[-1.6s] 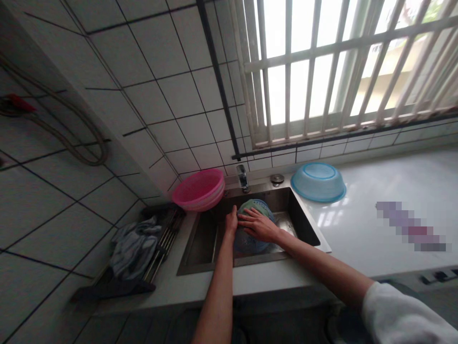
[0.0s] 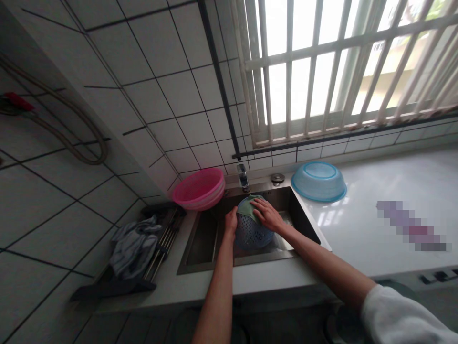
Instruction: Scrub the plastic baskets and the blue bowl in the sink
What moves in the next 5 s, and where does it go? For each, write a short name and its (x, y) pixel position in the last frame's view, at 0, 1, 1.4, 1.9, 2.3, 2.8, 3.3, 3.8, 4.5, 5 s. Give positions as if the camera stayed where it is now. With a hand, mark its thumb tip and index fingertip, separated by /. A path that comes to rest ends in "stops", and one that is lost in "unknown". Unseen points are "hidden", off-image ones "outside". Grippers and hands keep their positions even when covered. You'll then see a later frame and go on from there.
green dishcloth: (250, 206) (249, 208) (254, 209) (252, 208) (251, 211) (247, 217) (250, 212) stops
right hand: (254, 212)/(250, 203) (249, 222)/(241, 215) (246, 229)/(236, 223) (249, 224)/(241, 218) (251, 221)/(243, 214) (250, 223)/(242, 216) (246, 229)/(236, 224) (248, 228)/(237, 224) (249, 222)/(241, 214) (254, 216)/(249, 206)

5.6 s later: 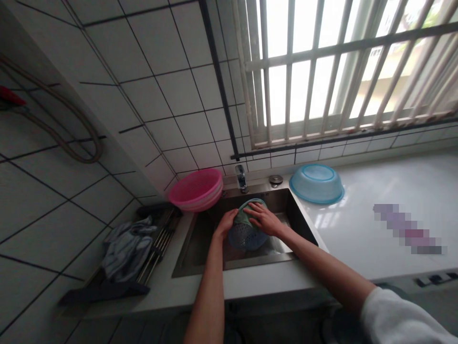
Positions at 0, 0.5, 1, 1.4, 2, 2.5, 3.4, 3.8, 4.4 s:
right hand: (251, 220)/(243, 209) (250, 221)/(244, 211) (244, 232)/(235, 226) (252, 217)/(246, 208) (251, 218)/(245, 207) (255, 210)/(252, 201) (248, 222)/(241, 211) (249, 222)/(242, 211) (247, 223)/(239, 214)

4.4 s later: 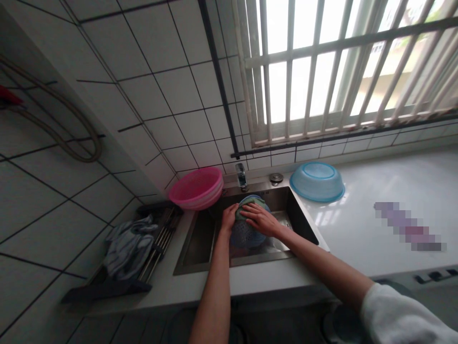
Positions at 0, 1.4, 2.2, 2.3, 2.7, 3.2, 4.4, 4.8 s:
right hand: (248, 221)/(240, 213) (258, 209)/(253, 200) (249, 223)/(240, 213) (244, 231)/(234, 225) (254, 213)/(249, 202) (255, 211)/(251, 200) (248, 222)/(239, 216) (250, 223)/(240, 215)

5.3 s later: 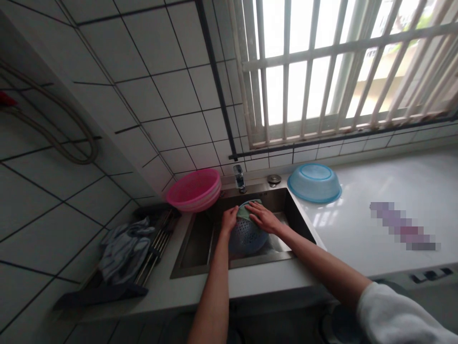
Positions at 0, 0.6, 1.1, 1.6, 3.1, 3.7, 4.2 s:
green dishcloth: (245, 211) (246, 208) (248, 208) (250, 207) (252, 206) (253, 205) (247, 212)
right hand: (250, 217)/(245, 206) (249, 216)/(245, 205) (247, 220)/(241, 209) (245, 224)/(236, 216) (244, 222)/(236, 214) (246, 222)/(237, 213) (241, 235)/(231, 228)

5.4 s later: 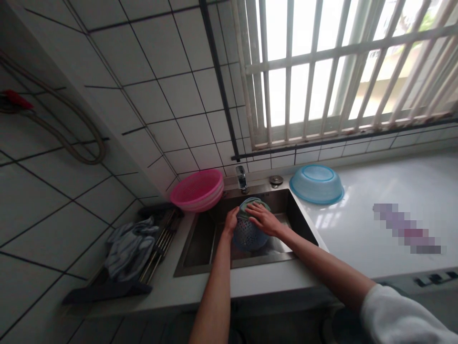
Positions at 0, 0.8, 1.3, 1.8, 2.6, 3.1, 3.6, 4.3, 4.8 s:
right hand: (250, 220)/(244, 210) (245, 227)/(238, 221) (252, 217)/(246, 207) (249, 220)/(243, 210) (245, 232)/(236, 224) (250, 221)/(243, 212) (247, 228)/(237, 222) (252, 218)/(246, 209) (253, 215)/(248, 205)

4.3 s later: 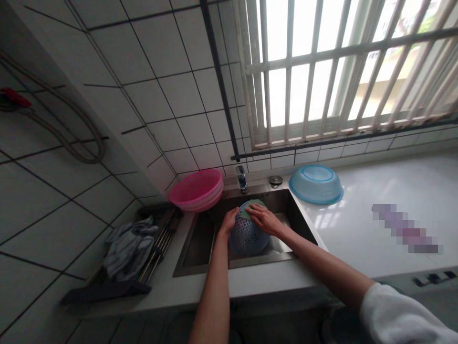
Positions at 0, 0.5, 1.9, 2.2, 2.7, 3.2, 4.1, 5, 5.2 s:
green dishcloth: (252, 209) (252, 205) (253, 208) (254, 205) (249, 209) (250, 208) (255, 206) (242, 212) (247, 209)
left hand: (241, 207)/(243, 211) (244, 207)/(246, 209) (240, 206)/(242, 209) (241, 206)/(245, 209) (236, 206)/(239, 213) (238, 203)/(239, 213) (238, 206)/(242, 210) (232, 208)/(236, 213) (225, 208)/(232, 214)
right hand: (252, 218)/(245, 210) (253, 215)/(248, 205) (244, 236)/(237, 222) (253, 216)/(249, 204) (246, 228)/(239, 215) (242, 238)/(234, 229) (254, 214)/(250, 204) (245, 225)/(236, 221) (254, 212)/(246, 206)

